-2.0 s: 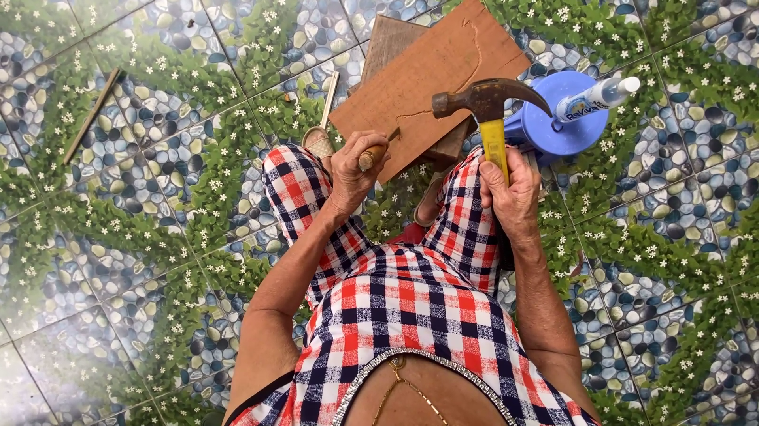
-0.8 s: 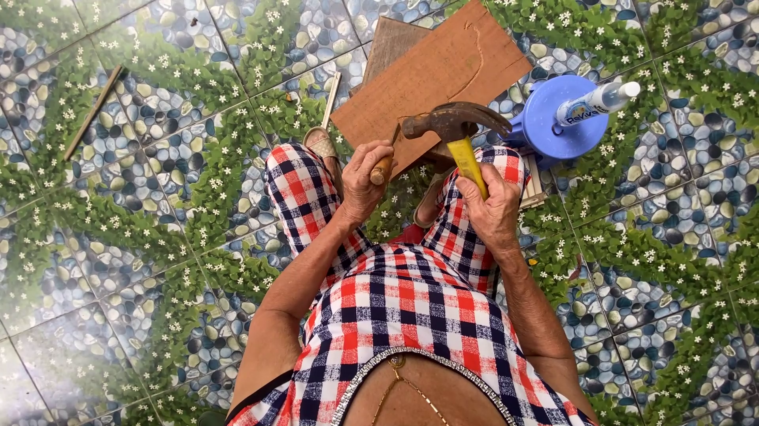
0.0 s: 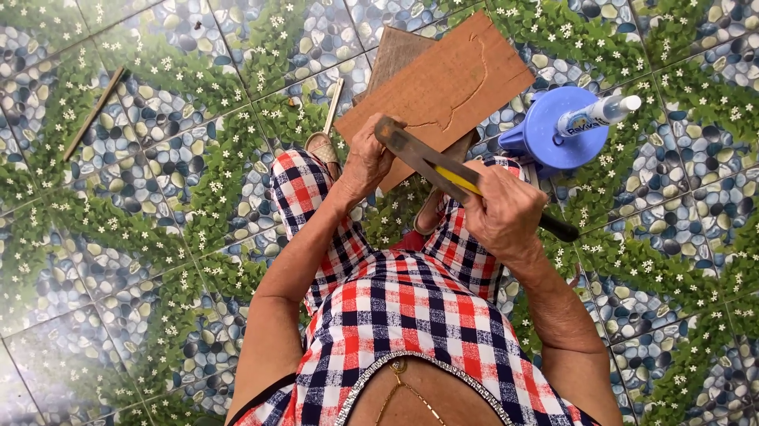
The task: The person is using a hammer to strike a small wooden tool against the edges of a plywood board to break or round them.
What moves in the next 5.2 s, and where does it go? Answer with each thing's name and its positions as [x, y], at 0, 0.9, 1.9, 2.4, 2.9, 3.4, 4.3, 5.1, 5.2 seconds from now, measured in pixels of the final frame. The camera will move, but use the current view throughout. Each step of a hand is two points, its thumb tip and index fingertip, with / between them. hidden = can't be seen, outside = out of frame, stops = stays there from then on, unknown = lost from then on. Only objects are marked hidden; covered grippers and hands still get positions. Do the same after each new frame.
claw hammer with yellow and black handle: [457, 179] [462, 169] [461, 180] [460, 175] [470, 167] [471, 170] [470, 169] [468, 165] [471, 162]
left hand: [404, 136]/[406, 128] [391, 137]/[386, 124] [402, 130]/[406, 129] [402, 131]/[405, 128] [391, 130]/[385, 114] [399, 133]/[394, 119] [399, 129]/[398, 117] [403, 126]/[404, 121] [402, 126]/[402, 122]

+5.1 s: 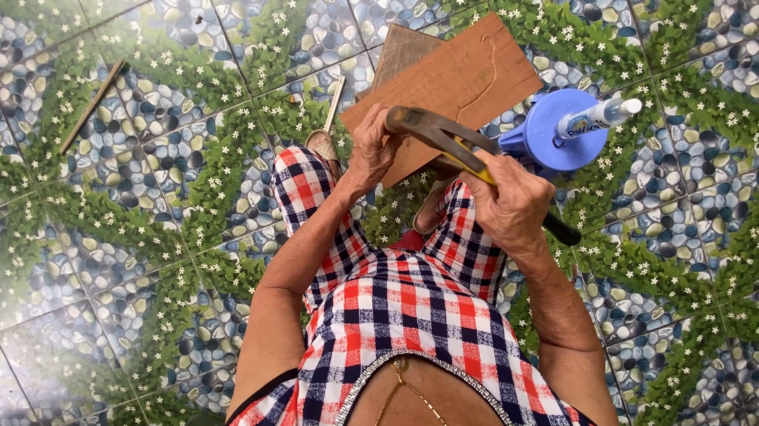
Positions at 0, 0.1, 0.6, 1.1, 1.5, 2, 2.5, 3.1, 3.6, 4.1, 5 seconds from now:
claw hammer with yellow and black handle: [472, 163] [475, 161] [475, 158] [460, 167] [482, 161] [475, 163] [474, 162] [479, 163] [475, 167] [461, 173] [458, 172]
left hand: [406, 124]/[407, 119] [405, 124]/[405, 120] [405, 119]/[404, 110] [401, 117]/[407, 113] [406, 120]/[403, 114] [404, 123]/[404, 120] [407, 124]/[403, 125] [405, 136]/[403, 127] [410, 136]/[410, 129] stops
right hand: [466, 171]/[471, 156] [470, 176]/[478, 160] [477, 172]/[484, 160] [455, 175]/[466, 159] [477, 171]/[488, 158] [475, 180]/[479, 166] [466, 181]/[479, 163] [472, 176]/[483, 159] [476, 179]/[484, 162] [457, 175]/[462, 164] [454, 181]/[461, 168]

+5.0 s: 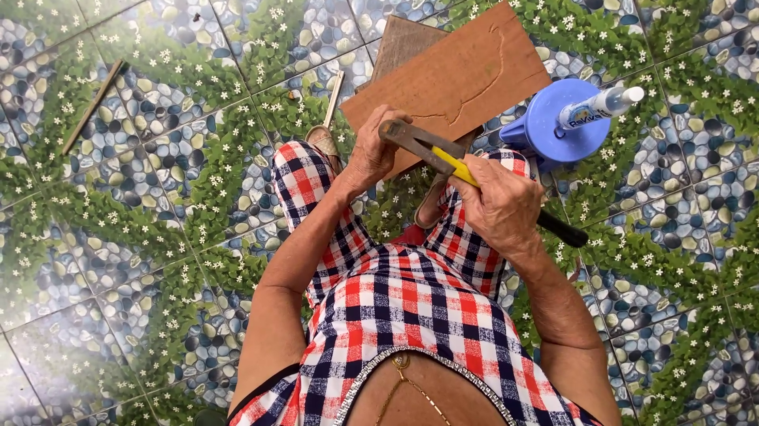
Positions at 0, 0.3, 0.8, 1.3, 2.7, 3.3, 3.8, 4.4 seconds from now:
claw hammer with yellow and black handle: [457, 166] [469, 169] [483, 170] [484, 167] [466, 151] [469, 156] [479, 159] [479, 160]
small wooden-handled chisel: [387, 128] [387, 128] [388, 123] [382, 112] [393, 117] [390, 114] [383, 129] [388, 129]
left hand: [403, 130]/[409, 128] [403, 132]/[407, 133] [398, 120]/[403, 111] [396, 113]/[393, 101] [409, 116]/[407, 106] [412, 115]/[411, 113] [400, 128]/[396, 113] [406, 130]/[404, 121]
right hand: [453, 174]/[460, 162] [462, 176]/[468, 162] [481, 177]/[489, 158] [483, 174]/[489, 161] [460, 159]/[469, 147] [460, 164]/[469, 149] [475, 167]/[482, 157] [476, 171]/[480, 157]

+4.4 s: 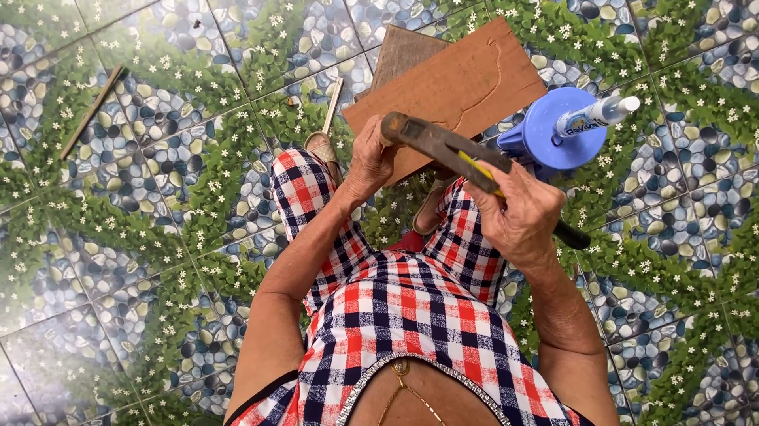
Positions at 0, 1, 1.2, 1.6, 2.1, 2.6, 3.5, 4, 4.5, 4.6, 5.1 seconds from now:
claw hammer with yellow and black handle: [477, 169] [480, 177] [462, 178] [481, 170] [474, 186] [470, 174] [476, 186] [475, 182] stops
small wooden-handled chisel: [387, 136] [392, 132] [391, 129] [391, 136] [392, 135] [391, 137] [392, 136] [381, 133] [388, 120] [388, 116] [387, 111]
left hand: [405, 138]/[403, 128] [408, 135]/[407, 133] [408, 135]/[411, 130] [405, 134]/[407, 130] [407, 138]/[408, 135] [403, 138]/[405, 134] [406, 141]/[407, 137] [392, 129]/[400, 120] [400, 124]/[395, 104] [398, 121]/[393, 101] [398, 116]/[390, 98]
right hand: [474, 180]/[478, 166] [478, 185]/[486, 172] [464, 181]/[470, 171] [473, 184]/[485, 165] [468, 199]/[475, 174] [468, 190]/[479, 183] [477, 195]/[484, 178] [469, 185]/[475, 168] [472, 186]/[478, 176] stops

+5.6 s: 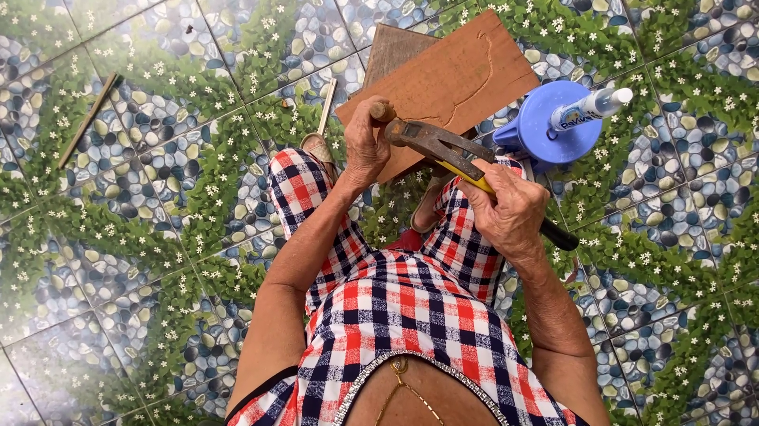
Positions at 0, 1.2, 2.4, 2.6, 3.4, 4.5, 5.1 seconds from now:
claw hammer with yellow and black handle: [470, 176] [472, 169] [451, 163] [449, 166] [457, 172] [452, 172] [470, 172]
small wooden-handled chisel: [382, 112] [381, 107] [380, 125] [383, 130] [389, 134] [383, 128] [379, 135]
left hand: [392, 116]/[385, 98] [392, 112]/[389, 98] [392, 126]/[394, 120] [394, 128]/[397, 117] [401, 136]/[403, 121] [398, 127]/[403, 127] [397, 134]/[395, 122]
right hand: [463, 178]/[469, 169] [463, 177]/[472, 163] [443, 169]/[450, 152] [444, 175]/[452, 160] [453, 182]/[461, 167] [447, 179]/[458, 163] [465, 180]/[472, 167]

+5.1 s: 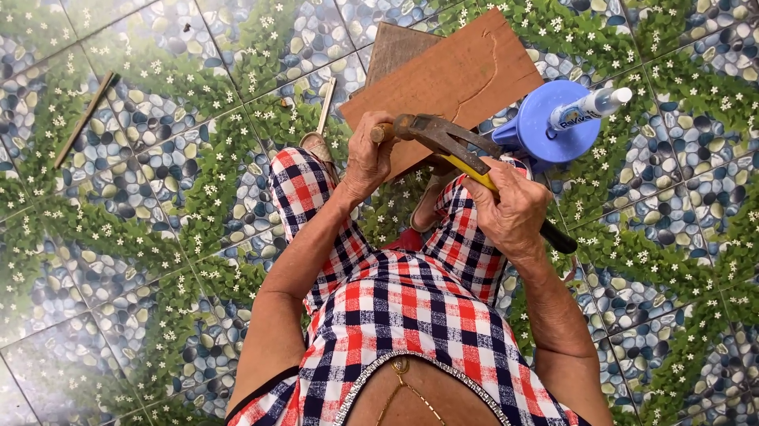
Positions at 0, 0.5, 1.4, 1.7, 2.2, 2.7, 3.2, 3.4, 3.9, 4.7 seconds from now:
claw hammer with yellow and black handle: [472, 170] [469, 171] [464, 166] [475, 167] [476, 169] [473, 169] [467, 170] [468, 163] [476, 162] [517, 146]
small wooden-handled chisel: [381, 134] [384, 131] [387, 127] [378, 127] [383, 126] [387, 124] [389, 120] [391, 119] [397, 121] [355, 91]
left hand: [399, 132]/[396, 120] [400, 133]/[398, 121] [399, 127]/[406, 121] [395, 125]/[392, 113] [398, 126]/[397, 115] [399, 125]/[400, 118] [408, 127]/[407, 116] [412, 129]/[408, 125] [412, 126]/[410, 127] [350, 104]/[346, 96]
right hand: [467, 179]/[474, 165] [465, 177]/[471, 165] [454, 176]/[460, 160] [468, 173]/[475, 157] [469, 173]/[475, 160] [468, 174]/[473, 161] [461, 177]/[470, 162] [462, 174]/[472, 158] [476, 170]/[483, 168] [505, 170]/[521, 153]

